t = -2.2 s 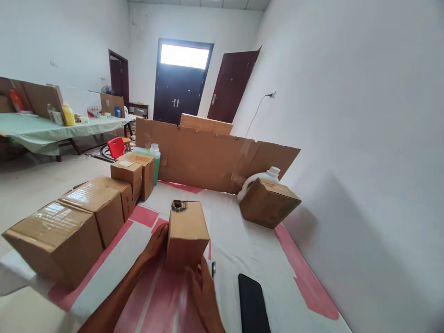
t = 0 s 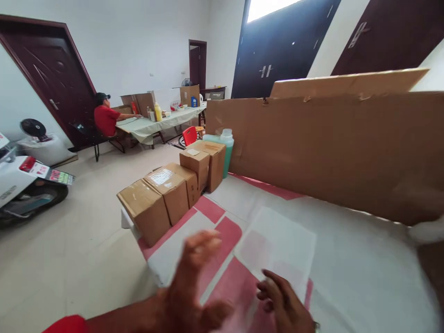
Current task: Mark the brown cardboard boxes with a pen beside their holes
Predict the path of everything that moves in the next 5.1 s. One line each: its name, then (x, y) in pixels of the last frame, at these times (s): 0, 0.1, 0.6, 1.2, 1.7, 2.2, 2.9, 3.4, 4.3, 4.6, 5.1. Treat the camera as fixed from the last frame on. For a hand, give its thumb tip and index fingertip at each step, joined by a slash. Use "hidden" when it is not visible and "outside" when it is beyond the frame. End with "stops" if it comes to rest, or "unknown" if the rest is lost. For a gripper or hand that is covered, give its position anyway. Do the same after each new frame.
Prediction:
brown cardboard box with circled corner hole: (144, 211) (144, 211) (142, 222) (262, 274) (224, 253) (223, 237) (254, 225) (247, 262) (223, 292) (220, 289) (220, 296)
black and clear pen: (317, 327) (317, 327) (317, 327) (317, 327) (317, 327) (317, 327) (317, 327) (317, 327) (317, 327) outside outside
left hand: (224, 299)/(212, 237) (138, 251)/(109, 208) (120, 241)/(128, 231) (212, 319)/(214, 272) (188, 243)/(198, 233) (183, 226)/(199, 226) (217, 218)/(225, 201) (234, 231)/(245, 210) (246, 258)/(237, 232) (244, 256)/(234, 229) (254, 266)/(230, 232)
right hand: (265, 279)/(260, 274) (219, 264)/(215, 263) (152, 265)/(161, 241) (267, 329)/(280, 304) (219, 324)/(227, 295) (231, 274)/(244, 244) (288, 250)/(285, 237) (334, 290)/(299, 265) (283, 319)/(274, 292) outside outside

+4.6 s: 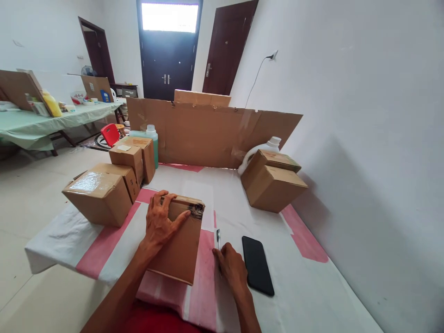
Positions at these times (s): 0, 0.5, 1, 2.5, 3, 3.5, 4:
brown cardboard box with circled corner hole: (178, 240) (179, 241) (180, 245) (177, 252) (176, 255) (175, 262) (161, 282)
black and clear pen: (219, 242) (240, 227) (222, 232) (216, 229) (217, 237) stops
black smartphone: (257, 265) (257, 265) (257, 265) (257, 265) (255, 259) (249, 253) (197, 273)
left hand: (186, 210)/(176, 196) (192, 211)/(175, 199) (190, 206)/(178, 203) (184, 225)/(175, 205) (185, 227)/(177, 206) (187, 233)/(178, 210) (173, 233)/(177, 217)
right hand: (216, 248)/(224, 256) (243, 224)/(233, 219) (219, 230)/(215, 217) (216, 239)/(217, 240) (248, 261)/(267, 268) (247, 248)/(241, 242) (205, 243)/(174, 255)

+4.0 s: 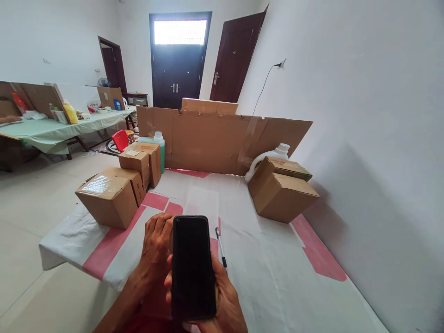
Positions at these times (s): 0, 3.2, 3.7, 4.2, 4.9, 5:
brown cardboard box with circled corner hole: (161, 282) (319, 225) (292, 214) stops
taped brown cardboard box with torn corner: (108, 200) (108, 200) (108, 200) (108, 200) (154, 218) (164, 226)
black smartphone: (192, 267) (243, 250) stops
left hand: (176, 236)/(180, 221) (308, 243)/(281, 217) (258, 247)/(244, 224) (93, 220)/(82, 208) (156, 277)/(142, 249) (174, 290)/(162, 256)
right hand: (206, 248)/(175, 257) (340, 241)/(325, 236) unknown

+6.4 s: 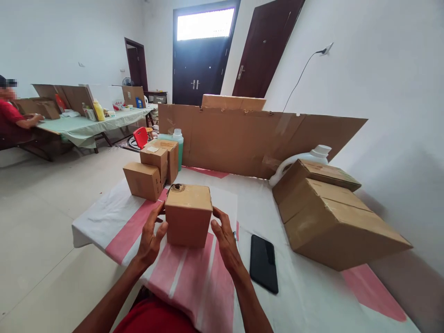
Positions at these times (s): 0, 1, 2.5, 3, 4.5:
taped brown cardboard box with torn corner: (189, 215) (195, 252) (192, 276) (198, 283) (194, 278)
black and clear pen: (234, 238) (234, 238) (287, 287) (268, 292) (226, 273)
left hand: (164, 220)/(164, 202) (188, 226)/(188, 212) (200, 224)/(210, 226) (202, 229)/(212, 229) (206, 236)/(211, 231)
right hand: (215, 219)/(211, 206) (225, 255)/(213, 239) (241, 256)/(240, 250) (222, 259)/(219, 252) (254, 260)/(271, 265)

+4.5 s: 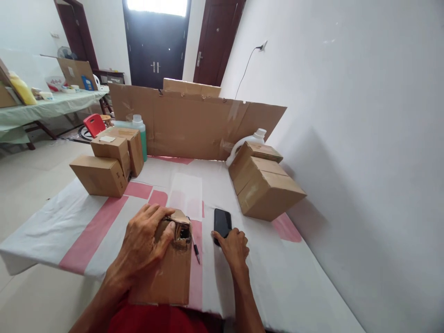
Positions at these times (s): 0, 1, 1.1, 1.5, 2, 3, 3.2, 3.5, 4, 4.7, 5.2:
taped brown cardboard box with torn corner: hidden hidden hidden hidden hidden (143, 222) (140, 235) (75, 291) (136, 269) (316, 223) (251, 210)
black smartphone: (222, 227) hidden hidden hidden (213, 267) (221, 227) stops
left hand: (172, 222)/(176, 216) (170, 226)/(176, 219) (169, 226)/(176, 219) (168, 226)/(176, 219) (168, 219)/(173, 213) (143, 192)/(155, 193) (141, 222)/(150, 229) (97, 259)/(120, 246) (132, 264)/(127, 229) (300, 249)/(271, 209) (146, 199)/(123, 188)

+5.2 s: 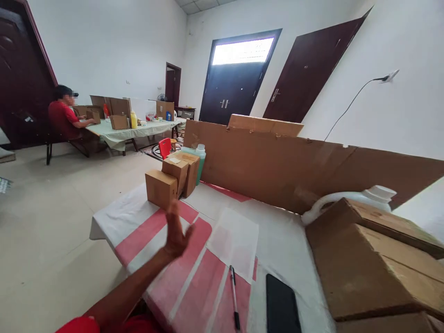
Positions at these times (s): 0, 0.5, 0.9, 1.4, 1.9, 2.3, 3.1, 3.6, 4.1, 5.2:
flat brown cardboard box with round hole: (161, 189) (165, 191) (177, 225) (194, 237) (191, 240) (198, 296) (195, 323) (198, 328) stops
black and clear pen: (234, 297) (234, 297) (234, 297) (234, 297) (234, 297) (234, 294) (234, 290) (273, 332) (264, 308) (236, 268)
black smartphone: (283, 305) (283, 305) (283, 305) (283, 305) (283, 305) (283, 305) (283, 305) (283, 305) (283, 305) (278, 298)
left hand: (194, 222)/(177, 203) (157, 196)/(155, 193) (153, 229)/(167, 232) (164, 244)/(173, 234) (176, 227)/(174, 221) (190, 257)/(186, 236) (186, 280)/(181, 245) (194, 312)/(192, 246) (191, 315)/(192, 249) (193, 307)/(188, 247)

